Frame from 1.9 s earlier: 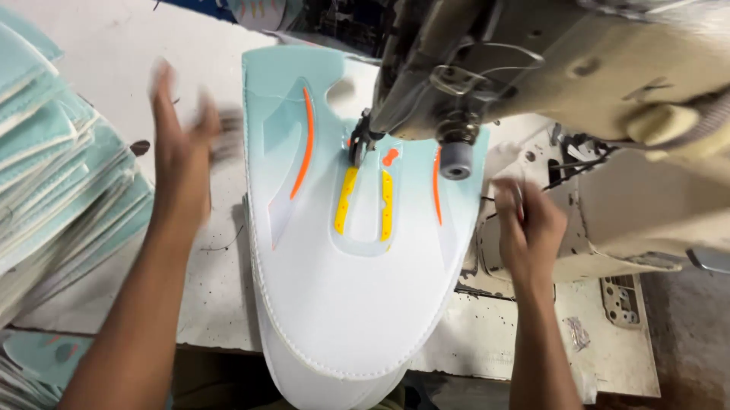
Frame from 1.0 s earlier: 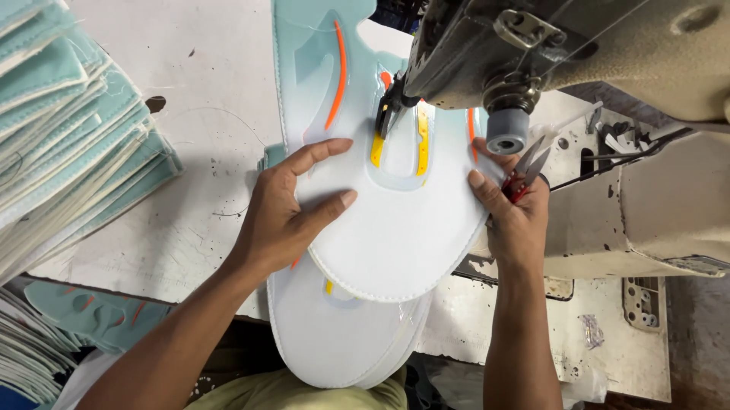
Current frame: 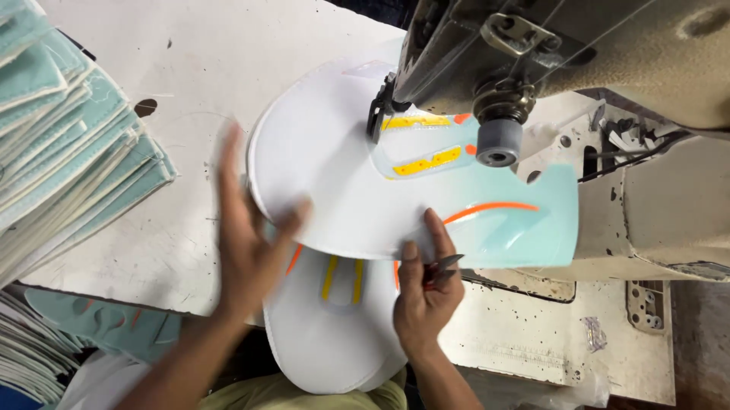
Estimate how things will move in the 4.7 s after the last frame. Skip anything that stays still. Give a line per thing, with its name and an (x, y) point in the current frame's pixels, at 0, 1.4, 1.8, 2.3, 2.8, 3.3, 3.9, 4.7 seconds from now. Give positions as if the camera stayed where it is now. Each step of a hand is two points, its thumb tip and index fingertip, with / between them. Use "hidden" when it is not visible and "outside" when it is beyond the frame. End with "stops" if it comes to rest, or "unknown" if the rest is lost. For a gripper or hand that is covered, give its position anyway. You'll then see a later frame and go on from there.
mint and white shoe upper: (424, 142) (395, 172) (389, 155) (405, 110) (385, 89) stops
mint and white shoe upper: (343, 279) (343, 279) (343, 279) (343, 279) (343, 279) (349, 290) outside (355, 231)
red-handled thread snips: (439, 270) (530, 224) (513, 232) (525, 185) (455, 282) (442, 299) outside (492, 269)
left hand: (316, 201)/(249, 128) (308, 187)/(280, 106) (306, 155)/(293, 82) (321, 106)/(310, 34) (283, 258)/(257, 220) (307, 271)/(265, 233) outside (302, 172)/(298, 132)
right hand: (410, 248)/(429, 217) (484, 215)/(499, 197) (472, 216)/(492, 187) (482, 172)/(498, 148) (448, 278)/(455, 269) (417, 289)/(441, 272) outside (432, 253)/(460, 217)

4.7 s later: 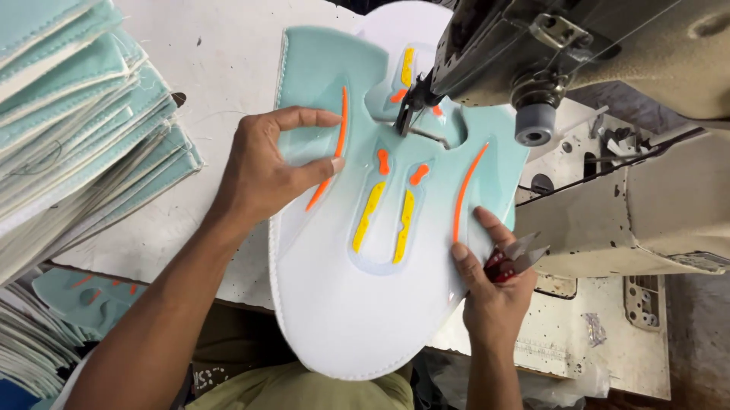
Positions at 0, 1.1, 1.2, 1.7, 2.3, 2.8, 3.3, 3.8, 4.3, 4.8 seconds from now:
mint and white shoe upper: (420, 66) (420, 66) (420, 66) outside outside hidden hidden hidden hidden hidden
mint and white shoe upper: (386, 222) (410, 165) (410, 165) (410, 165) (410, 165) (408, 173) (416, 145) (423, 125) (432, 126) (445, 144)
red-handled thread snips: (511, 262) (531, 201) (551, 179) (557, 157) (563, 133) (545, 211) (548, 177) (550, 155) (543, 185) (453, 265)
left hand: (338, 165)/(335, 128) (288, 84)/(258, 46) (273, 76)/(256, 56) outside (263, 17)/outside (359, 222)/(354, 168) (370, 190)/(360, 134) (378, 157)/(371, 107) (377, 132)/(390, 88) (337, 136)/(271, 70)
right hand: (454, 246)/(479, 213) (522, 197)/(524, 175) (555, 189)/(546, 169) (476, 103)/(490, 100) (538, 127)/(541, 128) (495, 212)/(499, 180) (494, 177)/(500, 146) (497, 160)/(505, 149) (488, 187)/(495, 169) (417, 241)/(431, 212)

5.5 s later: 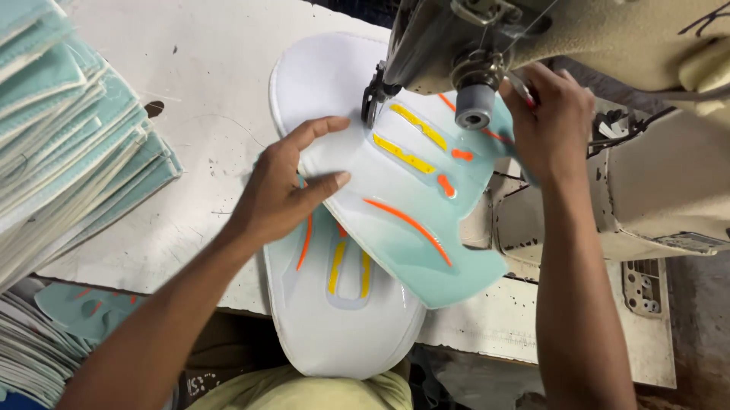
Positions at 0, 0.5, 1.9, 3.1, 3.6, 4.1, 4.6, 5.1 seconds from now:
mint and white shoe upper: (411, 140) (395, 163) (386, 109) (371, 76) stops
mint and white shoe upper: (351, 270) (351, 270) (351, 270) outside (351, 259) (363, 198) (378, 178) (382, 165)
red-handled thread snips: (520, 89) (526, 181) (508, 159) outside (500, 276) (509, 218) (517, 173) (520, 169)
left hand: (344, 176)/(341, 122) (324, 142)/(341, 90) (297, 111)/(285, 71) outside/(300, 374) (298, 214)/(294, 178) (306, 160)/(300, 129) (314, 144)/(307, 113) (257, 90)/(241, 69)
right hand: (506, 88)/(516, 80) (480, 179)/(492, 175) (470, 152)/(477, 150) (479, 407)/(494, 393) (442, 264)/(469, 231) (450, 207)/(472, 175) (461, 176)/(473, 148) (521, 177)/(521, 157)

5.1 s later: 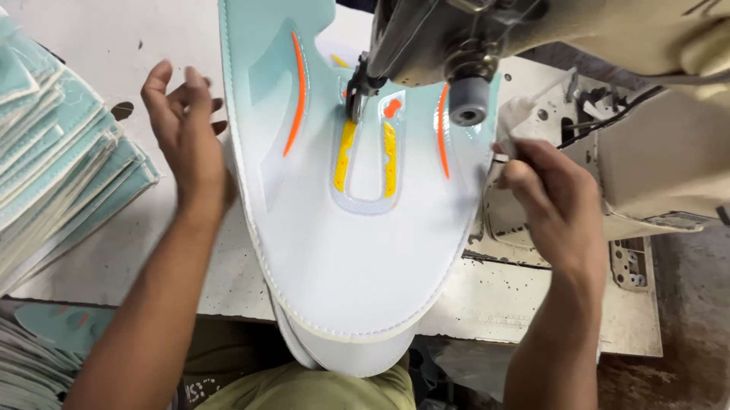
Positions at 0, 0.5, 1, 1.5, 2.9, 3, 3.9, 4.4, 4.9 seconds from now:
mint and white shoe upper: (348, 57) outside outside hidden hidden hidden hidden hidden hidden
mint and white shoe upper: (367, 157) (367, 157) (367, 157) (368, 157) (379, 116) (389, 116) (398, 131) (395, 147) (371, 160)
red-handled thread snips: (502, 154) (498, 168) (494, 181) (490, 194) (481, 188) (460, 220) (569, 118) (523, 117) (505, 233)
left hand: (233, 86)/(214, 66) outside outside (315, 213)/(297, 154) (318, 123)/(323, 70) (315, 107)/(311, 51) (322, 173)/(315, 122) (310, 137)/(323, 92) (269, 182)/(253, 121)
right hand: (503, 161)/(502, 142) (425, 86)/(432, 80) (494, 104)/(498, 104) (449, 197)/(455, 166) (428, 186)/(428, 172) (413, 208)/(415, 192) (533, 109)/(532, 96) (494, 127)/(513, 128) (460, 227)/(474, 194)

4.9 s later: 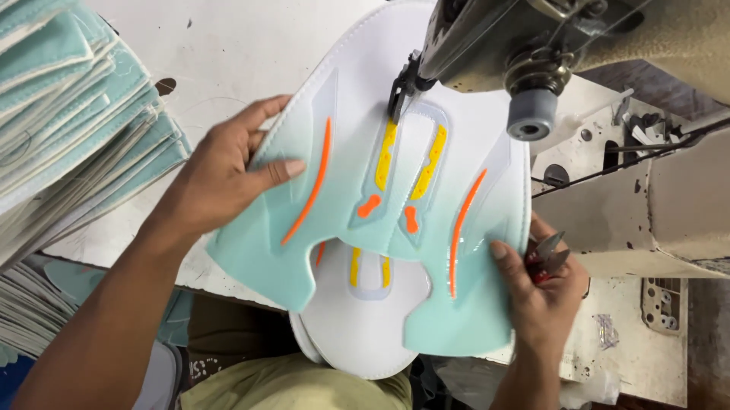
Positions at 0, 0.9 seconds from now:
mint and white shoe upper: (408, 159) (418, 101)
red-handled thread snips: (544, 259) (545, 201)
left hand: (301, 171)/(293, 104) (320, 89)/(319, 38)
right hand: (495, 245)/(515, 211) (499, 186)/(517, 160)

